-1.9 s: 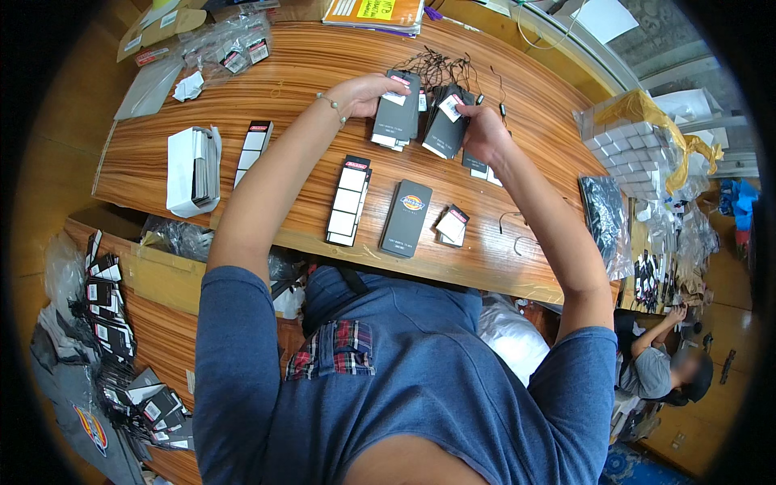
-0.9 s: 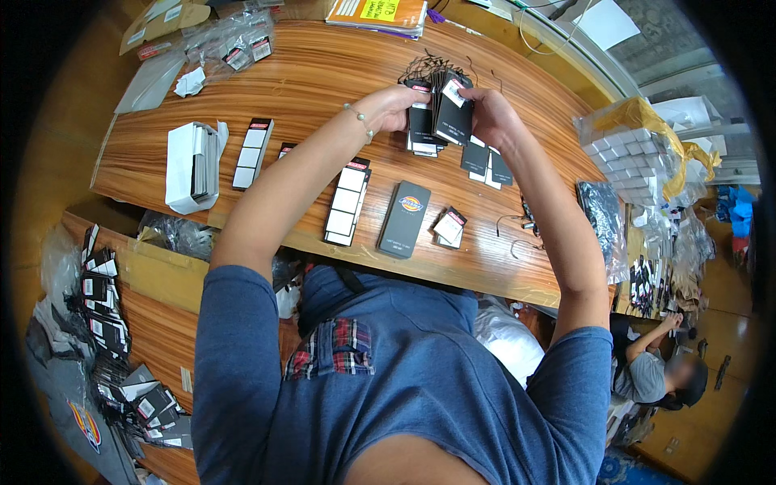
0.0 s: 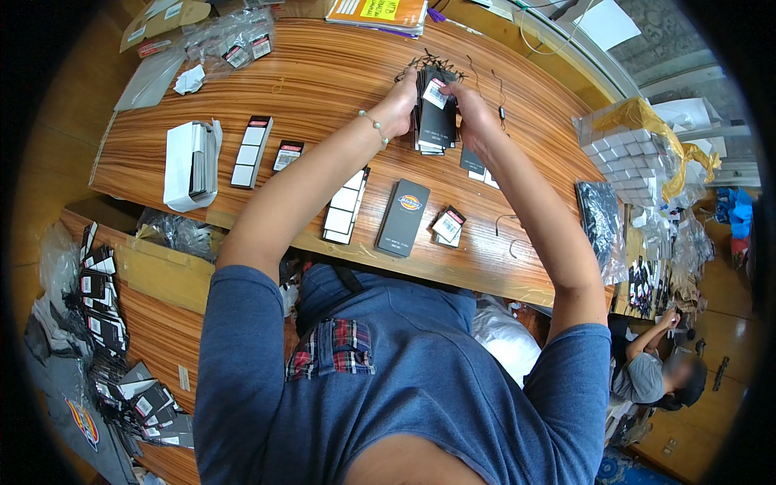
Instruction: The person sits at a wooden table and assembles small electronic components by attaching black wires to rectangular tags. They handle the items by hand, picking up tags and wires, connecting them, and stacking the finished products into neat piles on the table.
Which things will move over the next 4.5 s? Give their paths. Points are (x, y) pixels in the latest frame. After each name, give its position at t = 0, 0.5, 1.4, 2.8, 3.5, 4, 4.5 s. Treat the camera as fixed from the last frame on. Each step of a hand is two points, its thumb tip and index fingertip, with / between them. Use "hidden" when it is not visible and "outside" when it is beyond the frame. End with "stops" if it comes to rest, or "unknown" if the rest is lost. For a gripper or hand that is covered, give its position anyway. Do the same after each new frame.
bundle of black hang tags with cords: (436, 112) (432, 115) (480, 101) (441, 107) (401, 93) (388, 72) (503, 131)
left hand: (415, 66)/(441, 85) (441, 67)/(451, 85) (408, 33)/(400, 48) (427, 95)/(469, 62) (445, 74)/(448, 69) (385, 72)/(386, 42) (410, 112)/(430, 57)
right hand: (443, 85)/(435, 91) (442, 74)/(427, 89) (462, 91)/(458, 73) (511, 73)/(461, 55) (468, 73)/(445, 66) (461, 45)/(438, 38) (493, 117)/(471, 116)

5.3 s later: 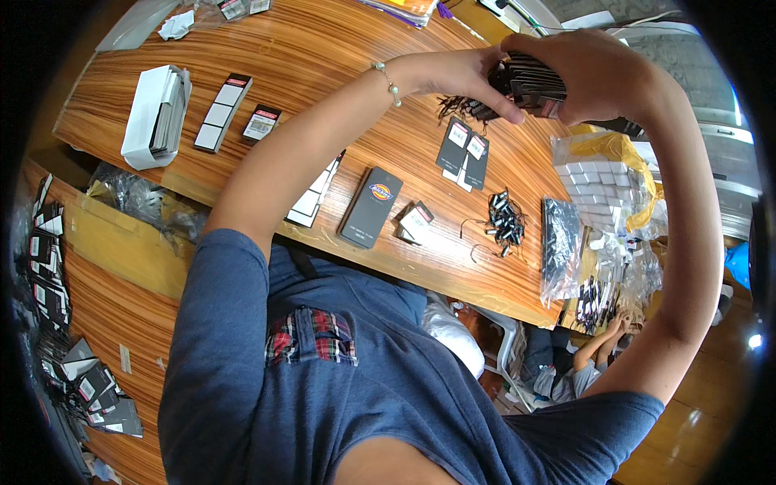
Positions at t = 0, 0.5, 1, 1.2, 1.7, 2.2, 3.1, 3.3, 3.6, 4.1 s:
bundle of black hang tags with cords: (540, 87) (559, 101) (553, 98) (552, 93) (564, 101) (560, 113) (569, 125) (568, 123) (525, 113) (367, 78)
left hand: (520, 129)/(519, 73) (482, 145)/(492, 100) (524, 141)/(533, 54) (525, 137)/(521, 61) (501, 141)/(510, 120) (476, 151)/(486, 135) (470, 102)/(440, 100) (465, 69)/(432, 79) (464, 4)/(446, 19) (397, 6)/(374, 4)
right hand: (569, 112)/(507, 44) (589, 131)/(530, 60) (582, 127)/(516, 55) (582, 125)/(516, 52) (587, 134)/(524, 54) (582, 151)/(522, 78) (578, 159)/(527, 84) (574, 158)/(525, 83) (524, 120)/(499, 74) (363, 59)/(378, 51)

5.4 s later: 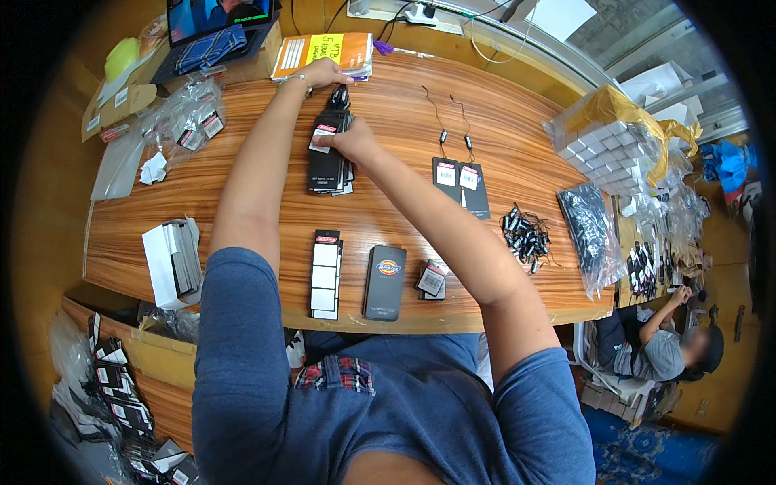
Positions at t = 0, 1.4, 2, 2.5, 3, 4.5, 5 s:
bundle of black hang tags with cords: (330, 153) (317, 173) (315, 174) (318, 172) (314, 172) (323, 166) (322, 172)
left hand: (354, 83)/(332, 85) (352, 97)/(341, 91) (359, 91)/(337, 83) (340, 73)/(324, 78) (350, 96)/(334, 77) (343, 195)/(289, 153) (317, 181)/(299, 152)
right hand: (319, 141)/(333, 130) (301, 163)/(343, 131) unknown

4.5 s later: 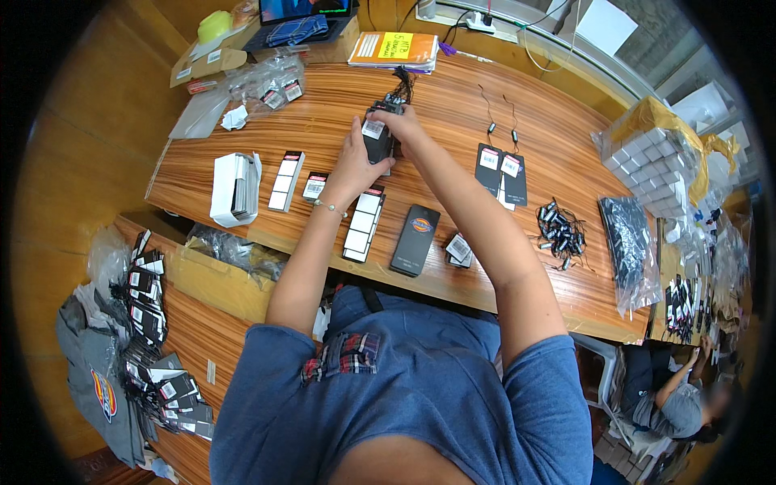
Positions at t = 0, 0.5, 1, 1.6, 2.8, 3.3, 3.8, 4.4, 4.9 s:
left hand: (393, 161)/(353, 121) (373, 147)/(362, 125) (372, 117)/(380, 120) (373, 111)/(377, 117) (365, 124)/(372, 123) (368, 125)/(373, 121) (394, 124)/(390, 97) (418, 237)/(423, 199) (416, 240)/(424, 201)
right hand: (371, 115)/(393, 108) (382, 111)/(368, 120) (388, 98)/(374, 112) (393, 96)/(378, 111) (382, 175)/(381, 148) (378, 174)/(380, 143) (444, 164)/(462, 147) (480, 253)/(487, 239) (467, 255)/(475, 231)

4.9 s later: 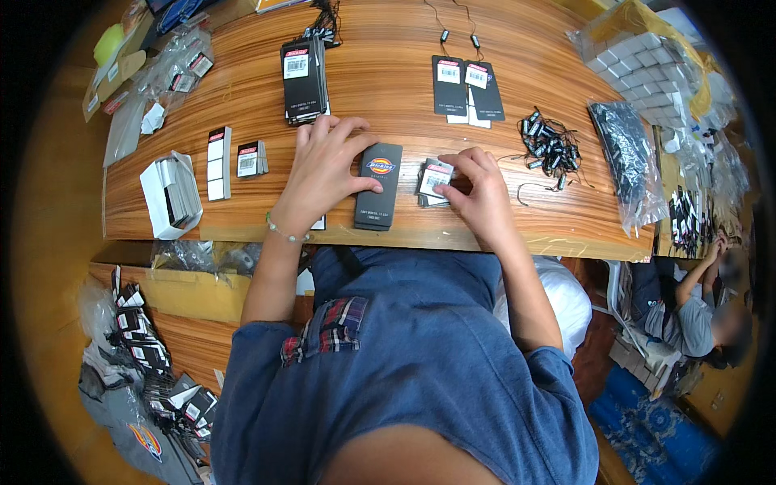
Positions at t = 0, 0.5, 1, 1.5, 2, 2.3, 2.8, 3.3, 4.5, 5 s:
black Dickies logo tag: (378, 186) (376, 183) (401, 197) (447, 192) (478, 198) (518, 201) (489, 210) (476, 150) (487, 146) (482, 141)
small barcode tag: (436, 178) (436, 179) (423, 191) (446, 180) (481, 189) (524, 195) (496, 202) (478, 143) (484, 148) (479, 143)
black cord with plastic seal: hidden hidden hidden (559, 160) (573, 154) (554, 159) (517, 169) (511, 167) (481, 180) (479, 179)
left hand: (375, 189)/(374, 141) (374, 183)/(366, 138) (395, 181)/(394, 152) (436, 178)/(438, 153) (472, 182)/(478, 170) (514, 188)/(526, 181) (493, 192)/(499, 185) (470, 146)/(471, 127) (479, 161)/(484, 146) (467, 157)/(477, 145)
right hand: (441, 191)/(445, 161) (443, 186)/(447, 161) (429, 193)/(438, 162) (535, 169)/(538, 166) (578, 145)/(570, 142) (568, 153)/(561, 139) (595, 133)/(594, 121) (519, 152)/(525, 143) (496, 152)/(500, 150) (491, 150)/(494, 148)

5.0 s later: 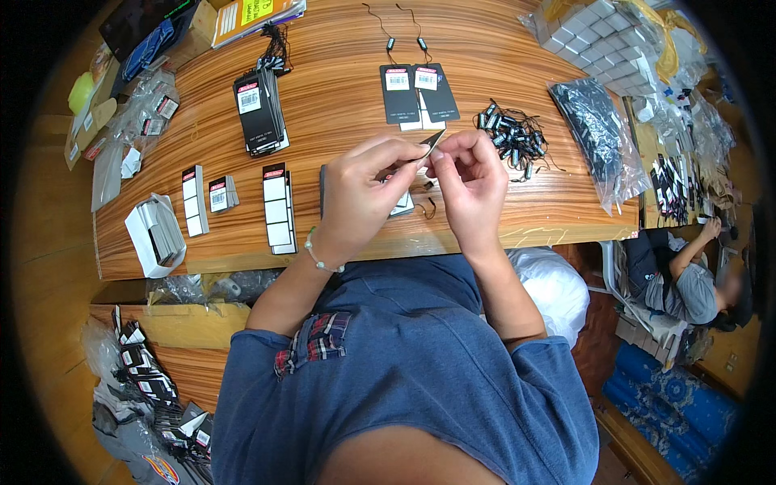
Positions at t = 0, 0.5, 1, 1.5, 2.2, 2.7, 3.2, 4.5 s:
black Dickies logo tag: (427, 145) (421, 158) (420, 159) (390, 139) (395, 147) (471, 226) (475, 243) (464, 217)
black cord with plastic seal: (430, 183) (426, 183) (424, 187) (427, 184) (437, 180) (491, 219) (489, 220) (453, 179)
long white-panel label tag: (278, 209) (278, 209) (278, 209) (278, 209) (278, 209) (278, 209) (276, 209) (439, 183)
left hand: (414, 164)/(422, 150) (410, 166)/(417, 153) (411, 170)/(419, 157) (410, 172)/(423, 162) (413, 189)/(425, 182) (349, 189)/(344, 158) (271, 197)/(262, 161) (433, 193)/(436, 169)
right hand: (438, 153)/(441, 150) (432, 165)/(442, 147) (431, 166)/(435, 146) (443, 157)/(434, 149) (444, 162)/(446, 162) (528, 150)/(523, 139) (493, 181)/(489, 170) (453, 177)/(464, 164)

